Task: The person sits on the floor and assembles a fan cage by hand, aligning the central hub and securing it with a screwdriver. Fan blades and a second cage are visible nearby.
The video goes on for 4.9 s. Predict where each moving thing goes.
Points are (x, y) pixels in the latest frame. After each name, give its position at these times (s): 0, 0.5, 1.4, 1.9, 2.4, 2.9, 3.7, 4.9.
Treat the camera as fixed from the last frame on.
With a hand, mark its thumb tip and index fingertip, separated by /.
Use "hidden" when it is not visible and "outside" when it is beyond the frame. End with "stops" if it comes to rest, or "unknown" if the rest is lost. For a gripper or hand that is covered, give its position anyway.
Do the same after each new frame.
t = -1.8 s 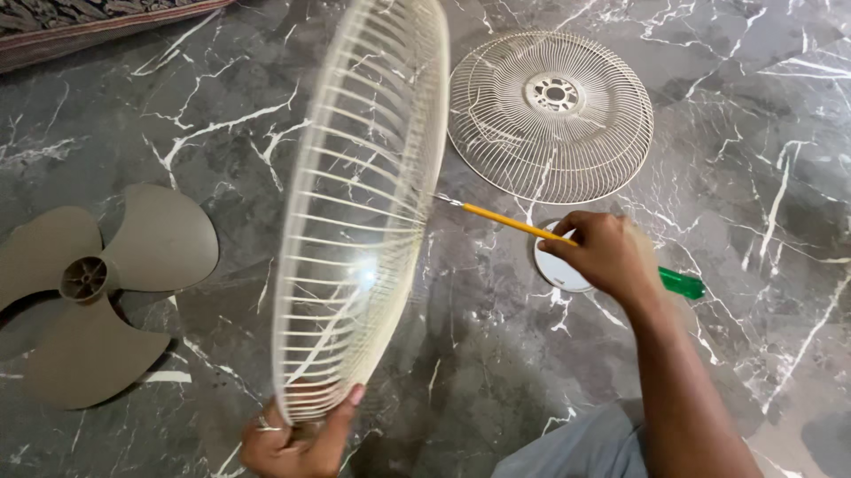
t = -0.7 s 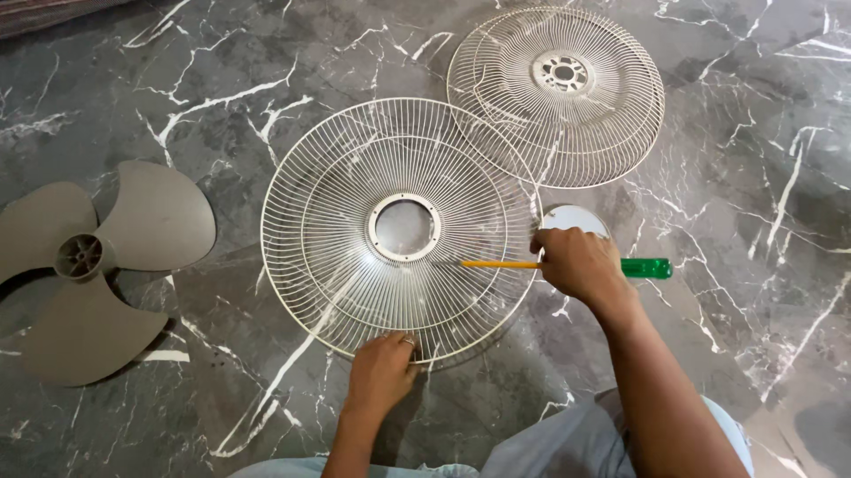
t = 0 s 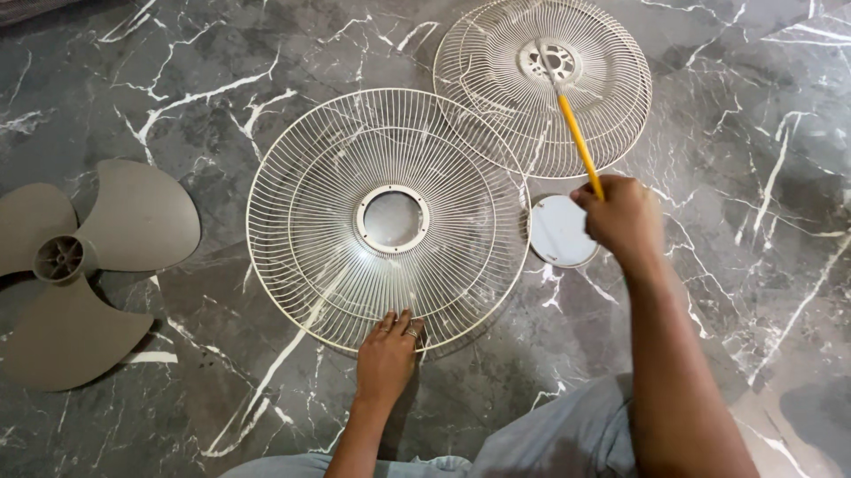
white wire fan cage with open center ring: (391, 219) (385, 219) (392, 218) (388, 176) (359, 230) (359, 222) (364, 223) (411, 255)
yellow screwdriver with green handle: (594, 183) (554, 215) (567, 201) (673, 124) (559, 207) (493, 191) (481, 211) (482, 249)
round white hub cap: (562, 231) (550, 221) (565, 170) (585, 104) (497, 182) (415, 214) (425, 219) (406, 253)
left hand: (409, 338)/(418, 319) (409, 343)/(414, 320) (418, 335)/(424, 325) (365, 361)/(351, 340) (249, 339)/(259, 335) (261, 342)/(267, 336) (275, 354)/(284, 344) (475, 418)/(462, 410)
right hand: (576, 195)/(584, 198) (545, 234)/(550, 229) (558, 217)/(572, 214) (651, 149)/(651, 144) (549, 178)/(543, 180) (479, 199)/(474, 194) (456, 212)/(469, 208) (492, 230)/(476, 228)

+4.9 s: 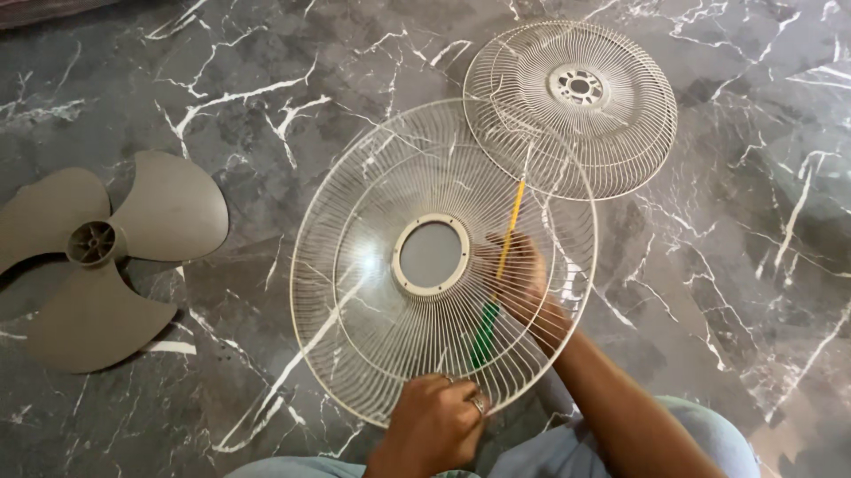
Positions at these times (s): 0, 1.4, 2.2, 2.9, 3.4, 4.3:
white wire fan cage with open center ring: (436, 256) (391, 282) (390, 285) (396, 276) stops
yellow screwdriver with green handle: (504, 255) (528, 236) (528, 235) (538, 236) stops
round white hub cap: (432, 254) (382, 278) stops
left hand: (488, 421)/(476, 412) (407, 333)/(391, 306) (284, 316)/(244, 317) (293, 311)/(261, 307) (292, 313)/(263, 307) (294, 315)/(271, 306)
right hand: (515, 238)/(499, 234) (516, 247)/(531, 236) (518, 246)/(519, 234) (530, 248)/(531, 238) (524, 251)/(533, 244) (523, 254)/(534, 249)

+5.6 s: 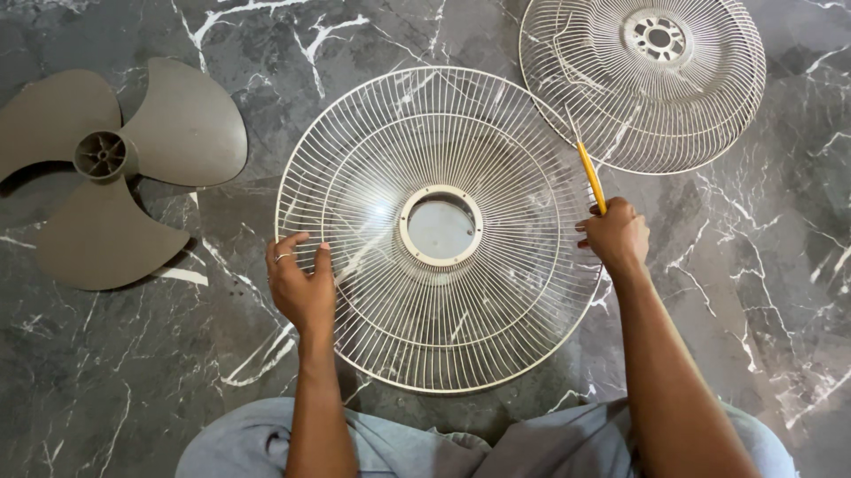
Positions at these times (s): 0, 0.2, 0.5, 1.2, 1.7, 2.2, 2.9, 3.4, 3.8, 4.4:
white wire fan cage with open center ring: (440, 228) (439, 228) (439, 235) (436, 232) (444, 236) (443, 238) (448, 235) (452, 238) (462, 242) (462, 254)
yellow screwdriver with green handle: (601, 207) (599, 207) (596, 210) (591, 210) (598, 206) (596, 205) (597, 206) (620, 206) (628, 227) (626, 251)
left hand: (326, 247)/(303, 237) (320, 247)/(299, 239) (317, 248)/(297, 243) (314, 250)/(294, 245) (310, 255)/(276, 246) (305, 253)/(279, 251) (316, 250)/(279, 236) (313, 258)/(299, 246) (332, 264)/(327, 262) (325, 257)/(326, 248)
right hand: (581, 224)/(594, 217) (581, 223)/(592, 215) (579, 226)/(588, 221) (579, 222)/(585, 212) (584, 219)/(593, 209) (586, 216)/(593, 205) (584, 226)/(600, 213) (623, 220)/(632, 210) (613, 253)/(625, 253) (618, 299)/(624, 304)

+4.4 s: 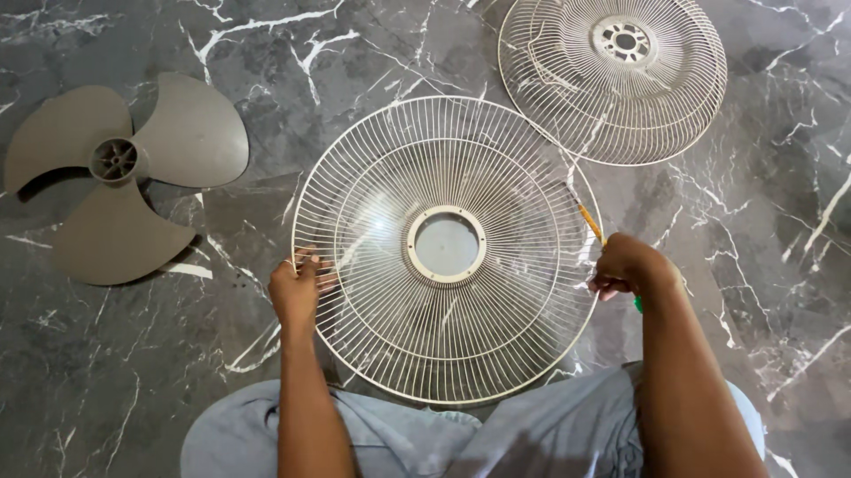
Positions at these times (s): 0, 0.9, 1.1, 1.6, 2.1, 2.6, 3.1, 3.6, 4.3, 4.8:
white wire fan cage with open center ring: (445, 247) (446, 250) (449, 244) (442, 232) (441, 233) (440, 236) (441, 232) (436, 238) (442, 220) (442, 235)
yellow screwdriver with green handle: (600, 236) (593, 274) (576, 272) (572, 256) (575, 251) (620, 191) (600, 200) (595, 200) (609, 198) (603, 208)
left hand: (316, 256)/(316, 247) (312, 263)/(315, 254) (318, 277)/(322, 271) (305, 254)/(322, 260) (306, 250)/(322, 256) (305, 251)/(322, 257) (302, 251)/(318, 255) (304, 255)/(309, 263) (318, 251)/(307, 237) (307, 260)/(303, 239)
right hand: (596, 282)/(602, 286) (568, 267)/(554, 264) (552, 261)/(556, 264) (548, 245)/(552, 251) (548, 242)/(552, 249) (587, 201)/(610, 204) (588, 219)/(600, 208) (595, 217)/(597, 207) (603, 211)/(610, 196) (600, 223)/(606, 218)

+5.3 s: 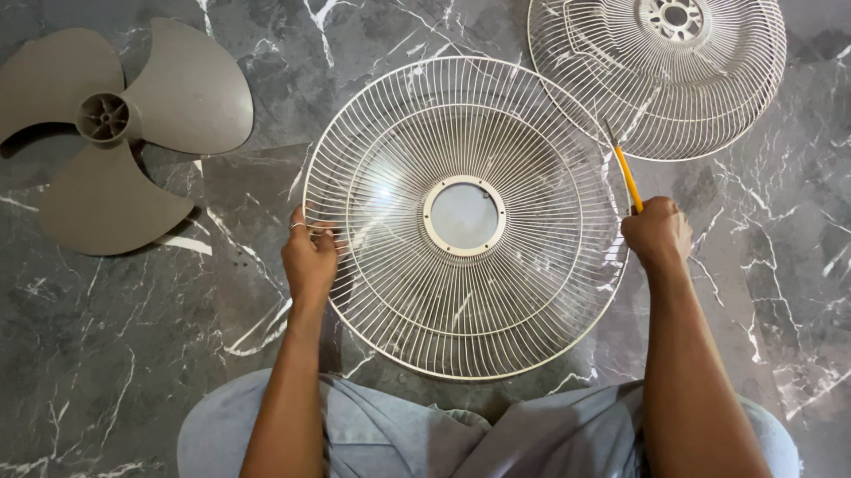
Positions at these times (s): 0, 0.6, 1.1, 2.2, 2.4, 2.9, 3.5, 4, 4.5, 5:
left hand: (325, 234)/(304, 203) (324, 236)/(302, 202) (321, 236)/(308, 201) (324, 237)/(314, 206) (324, 236)/(313, 205) (326, 240)/(305, 200) (322, 239)/(308, 199) (325, 239)/(305, 200) (331, 240)/(303, 224) (329, 237)/(310, 226)
right hand: (634, 221)/(641, 217) (632, 220)/(641, 218) (633, 219)/(640, 215) (617, 227)/(641, 209) (624, 226)/(635, 214) (623, 230)/(640, 226) (624, 233)/(642, 228) (621, 237)/(642, 229) (626, 231)/(642, 225) (612, 227)/(633, 216)

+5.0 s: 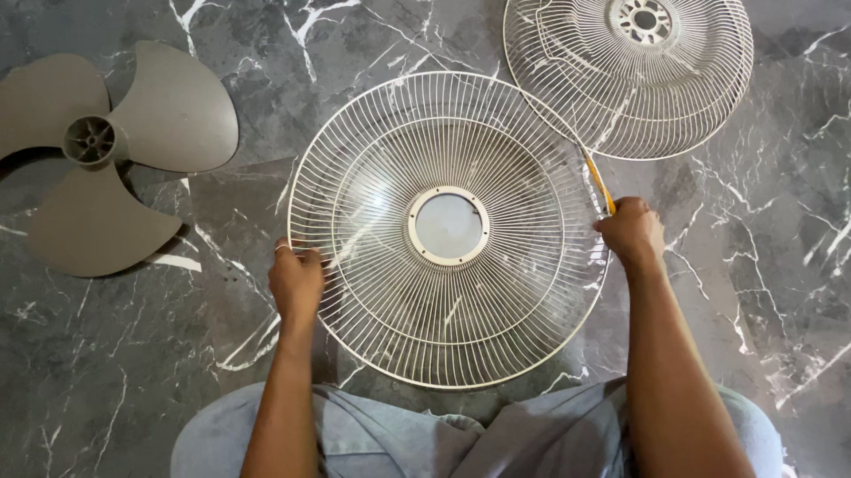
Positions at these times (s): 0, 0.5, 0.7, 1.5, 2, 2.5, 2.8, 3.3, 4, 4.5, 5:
left hand: (314, 249)/(295, 239) (306, 245)/(307, 237) (306, 244)/(308, 235) (307, 243)/(310, 234) (307, 244)/(309, 234) (302, 242)/(301, 225) stops
right hand: (594, 225)/(614, 212) (607, 242)/(619, 239) (606, 251)/(615, 247) (604, 264)/(613, 265) (604, 257)/(617, 253) (600, 259)/(614, 258) (603, 259)/(616, 257) (606, 255)/(619, 251) stops

